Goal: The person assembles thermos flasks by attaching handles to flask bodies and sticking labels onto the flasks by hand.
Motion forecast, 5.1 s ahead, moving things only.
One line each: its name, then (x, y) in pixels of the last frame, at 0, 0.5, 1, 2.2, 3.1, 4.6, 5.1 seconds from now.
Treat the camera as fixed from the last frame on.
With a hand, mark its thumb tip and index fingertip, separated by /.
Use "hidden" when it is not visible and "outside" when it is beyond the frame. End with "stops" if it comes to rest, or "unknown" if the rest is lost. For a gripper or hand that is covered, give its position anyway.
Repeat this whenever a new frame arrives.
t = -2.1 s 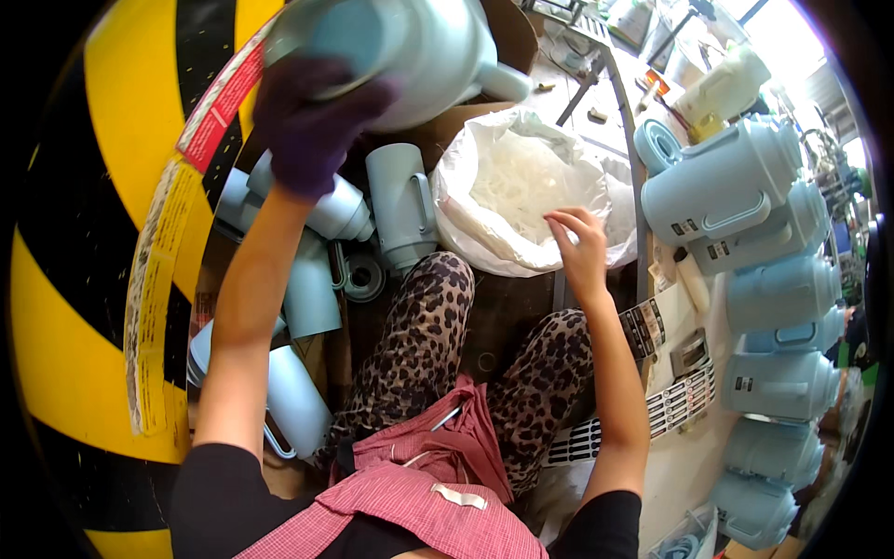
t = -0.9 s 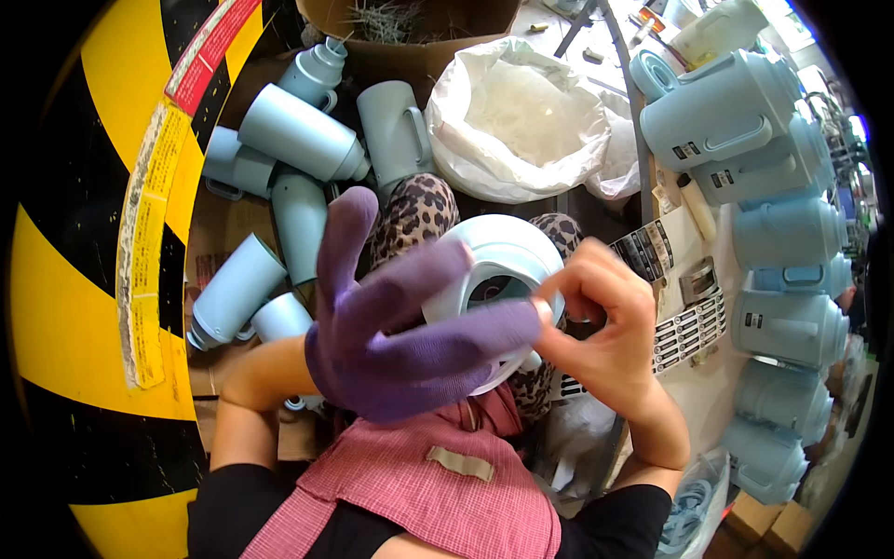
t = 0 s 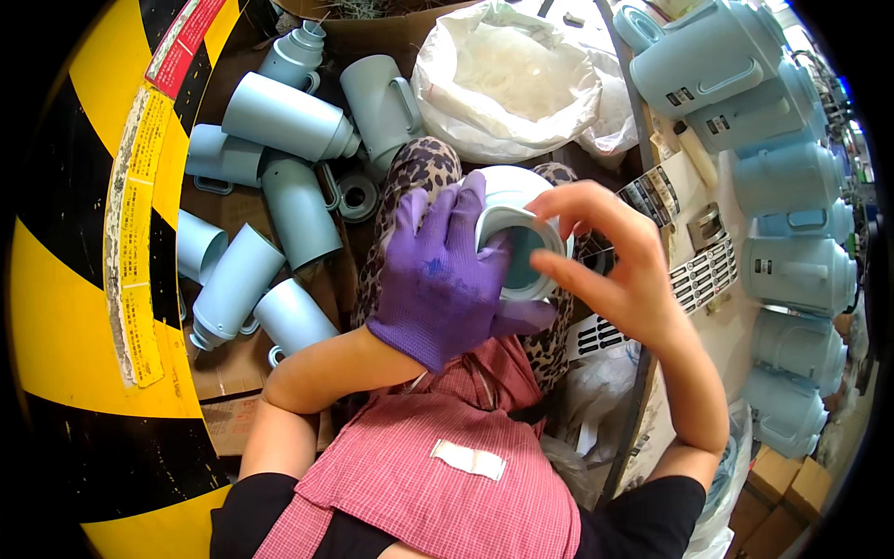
light blue thermos flask body: (511, 231) (517, 240) (518, 244) (485, 233) (500, 228) (498, 228) (463, 267)
small rectangular label: hidden hidden hidden (653, 177) (660, 181) (496, 313) hidden
strip of rectangular labels: (654, 193) (654, 193) (654, 193) (628, 206) (629, 222) (656, 210) (656, 210)
left hand: (541, 300)/(501, 226) (529, 287)/(504, 228) (534, 301)/(519, 258) (490, 89)/(486, 76) (403, 247)/(411, 229) (472, 340)/(488, 331) (431, 113)/(456, 89)
right hand: (532, 264)/(529, 227) (546, 283)/(551, 274) (543, 280)/(545, 265) (658, 182)/(662, 175) (655, 181)/(663, 177) (526, 299)/(549, 279) (567, 323)/(584, 306)

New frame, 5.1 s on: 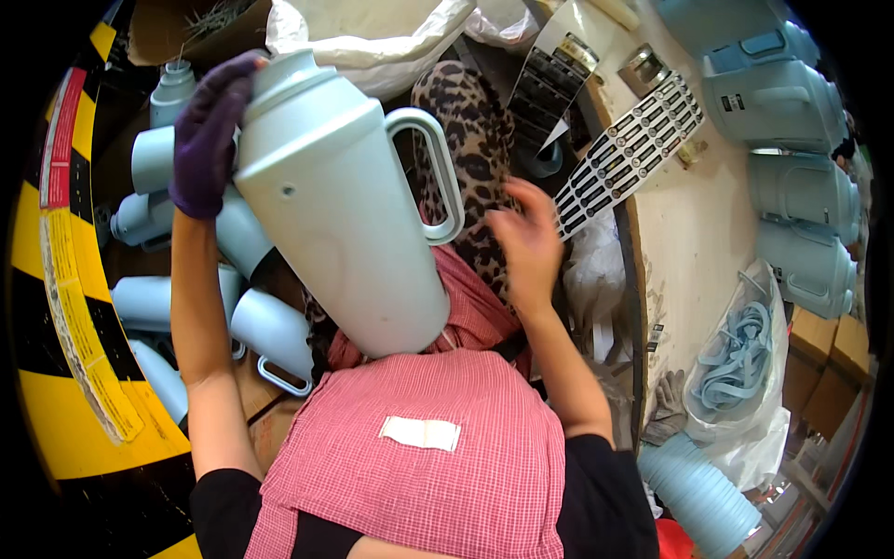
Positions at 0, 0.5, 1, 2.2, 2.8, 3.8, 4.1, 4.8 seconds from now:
light blue thermos flask body: (342, 210) (386, 160) stops
narrow black brand label: hidden hidden hidden hidden hidden hidden (571, 260) (517, 220)
strip of narrow black labels: (629, 151) (634, 174) (636, 177) (635, 180) (630, 171) (631, 177) (633, 178) (637, 157)
left hand: (235, 88)/(251, 53) (563, 211)/(583, 143) (556, 278)/(567, 255) (540, 256)/(558, 250) (495, 234)/(508, 184) (556, 251)/(559, 242) (541, 256)/(576, 236) (424, 165)/(484, 198)
right hand: (506, 224)/(523, 198) (590, 247)/(585, 230) (577, 271)/(588, 258) (572, 273)/(579, 270) (549, 331)/(566, 327) (585, 263)/(595, 241) (578, 272)/(582, 259) (522, 225)/(531, 215)

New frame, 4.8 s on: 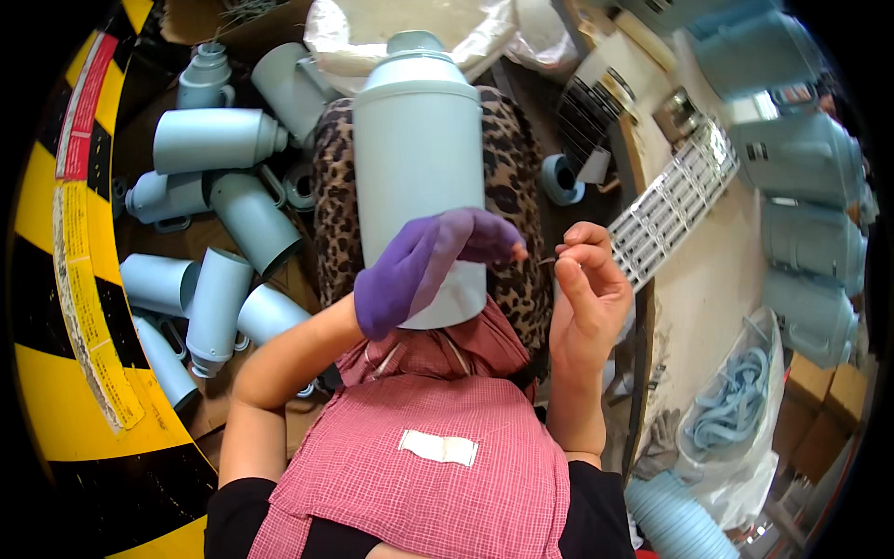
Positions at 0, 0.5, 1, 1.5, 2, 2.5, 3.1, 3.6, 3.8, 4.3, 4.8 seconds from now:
light blue thermos flask body: (419, 175) (419, 175) (419, 175) (419, 175) (415, 183) (395, 187) (348, 151) (510, 253) (517, 250) (531, 258) (366, 228)
narrow black brand label: (548, 260) (422, 137) (428, 135) (424, 131) (419, 127) (356, 103) (357, 173) (363, 249) (369, 251) (399, 287) (311, 282)
light blue round base cap: hidden hidden hidden hidden hidden (561, 424) (576, 439) (751, 397) (739, 392) (697, 352) (478, 300)
left hand: (467, 198)/(518, 233) (386, 133)/(378, 143) (389, 118)/(401, 144) (403, 123)/(386, 139) (375, 107)/(344, 78) (377, 30)/(387, 12) (252, 23)/(284, 13) (355, 194)/(377, 174) (360, 201)/(380, 178) (318, 185)/(324, 150) (199, 178)/(216, 134)
right hand: (552, 266)/(562, 257) (448, 138)/(457, 134) (458, 136)/(467, 133) (444, 127)/(454, 127) (451, 123)/(472, 94) (598, 372)/(590, 372) (588, 431)/(595, 416) (598, 448)/(720, 399) (624, 463)/(693, 380) (739, 303)/(711, 206) (745, 296)/(746, 302)

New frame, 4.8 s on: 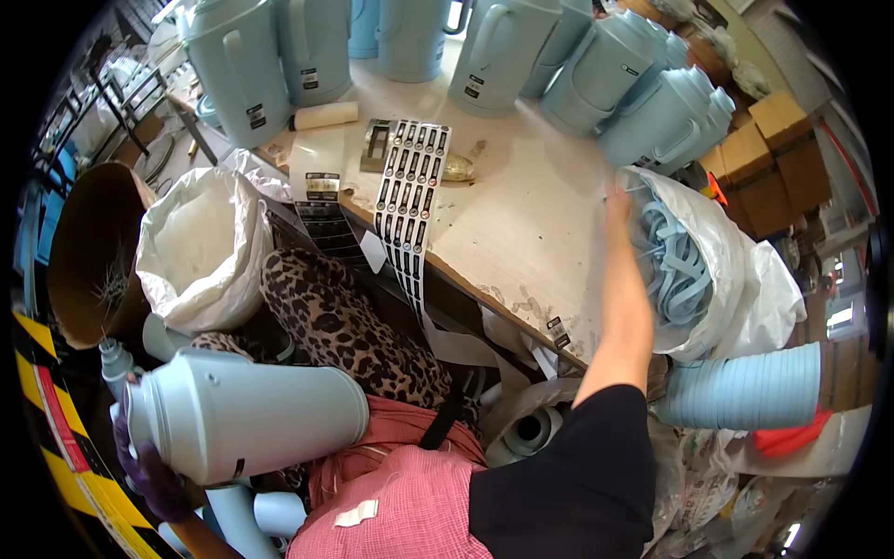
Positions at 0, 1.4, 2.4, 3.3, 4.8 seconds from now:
light blue thermos flask body: (244, 416) (316, 424) (222, 476) (237, 527) hidden
light blue thermos flask body: (279, 513) (279, 513) (279, 513) (279, 513) (229, 466)
light blue U-shaped carrying handle: hidden (232, 329) (168, 306) (152, 412) hidden
left hand: (142, 440)/(137, 412) (360, 466)/(310, 435) (327, 554)/(157, 510) (265, 526)/(229, 470) (265, 521)/(248, 517)
right hand: (603, 182)/(613, 183) (467, 411)/(485, 383) (241, 306)/(231, 259) (373, 371)/(270, 326) (370, 212)/(364, 184)

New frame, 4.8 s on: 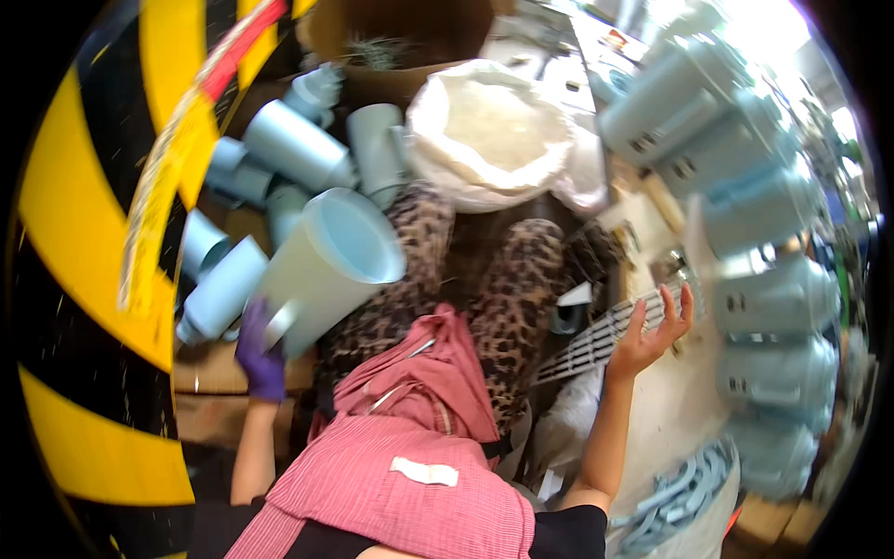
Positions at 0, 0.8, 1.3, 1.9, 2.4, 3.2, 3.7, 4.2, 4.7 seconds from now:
light blue thermos flask body: (324, 273) (419, 308) (410, 292) (406, 297) (401, 308) outside (328, 72) (476, 256) (460, 251)
white sealing ring: hidden hidden hidden hidden hidden hidden hidden (515, 162) (509, 194)
thin metal trimming tool: hidden (454, 170) (442, 188) (463, 215) (459, 232) outside hidden hidden hidden
left hand: (274, 326)/(266, 306) (445, 223)/(468, 157) (427, 234)/(467, 159) (436, 261)/(494, 170) (436, 273)/(506, 183) outside (261, 82)/(256, 51) (456, 344)/(479, 287) (448, 261)/(434, 198)
right hand: (642, 303)/(661, 288) (440, 212)/(445, 195) (415, 218)/(435, 214) (428, 236)/(449, 227) (422, 278)/(442, 241) outside (513, 161)/(509, 161) (518, 169)/(521, 164) (533, 212)/(528, 203)

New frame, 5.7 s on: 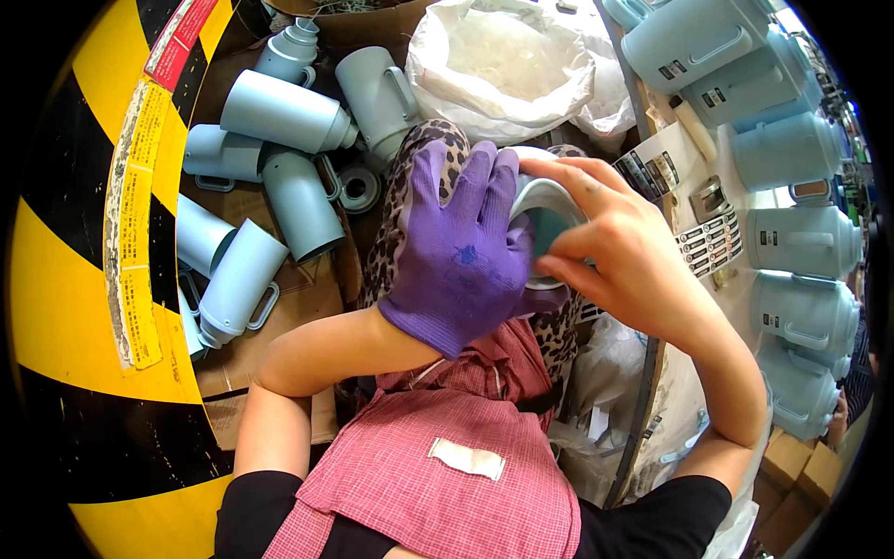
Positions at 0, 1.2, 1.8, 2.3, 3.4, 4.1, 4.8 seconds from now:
light blue thermos flask body: (538, 224) (545, 230) (511, 182) (505, 210) (513, 207) (503, 209) (456, 252)
small rectangular label: hidden hidden hidden (667, 163) (566, 310) (510, 302) hidden
strip of narrow black labels: (705, 245) (705, 245) (705, 245) (705, 245) (705, 245) (705, 245) (702, 265)
strip of rectangular labels: (650, 172) (650, 172) (650, 172) (628, 190) (643, 183) stops
left hand: (542, 268)/(516, 210) (534, 272)/(529, 227) (484, 241)/(463, 186) (533, 84)/(524, 100) (468, 286)/(463, 239) (481, 311)/(504, 306) (447, 81)/(452, 74)
right hand: (558, 272)/(565, 255) (560, 276)/(565, 264) (678, 207)/(654, 195) (655, 163)/(664, 159) (586, 302)/(596, 281) (531, 285)/(547, 265) (607, 299)/(619, 288)

